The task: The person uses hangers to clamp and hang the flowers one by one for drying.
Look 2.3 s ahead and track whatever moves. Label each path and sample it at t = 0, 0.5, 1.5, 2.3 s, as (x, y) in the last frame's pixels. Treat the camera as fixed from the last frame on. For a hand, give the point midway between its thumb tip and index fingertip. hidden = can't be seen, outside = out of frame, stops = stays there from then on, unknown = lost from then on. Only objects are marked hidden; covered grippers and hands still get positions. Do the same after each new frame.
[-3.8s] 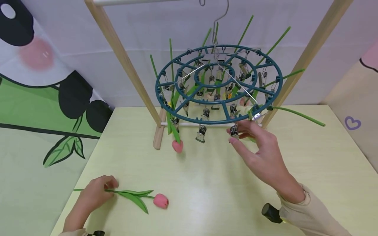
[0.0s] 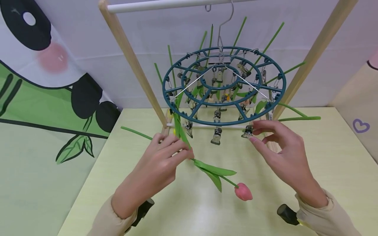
pink tulip: (194, 160) (211, 161) (216, 156) (213, 159)
left hand: (181, 156) (200, 156) (205, 163) (202, 152)
right hand: (246, 132) (230, 147) (211, 159) (215, 158)

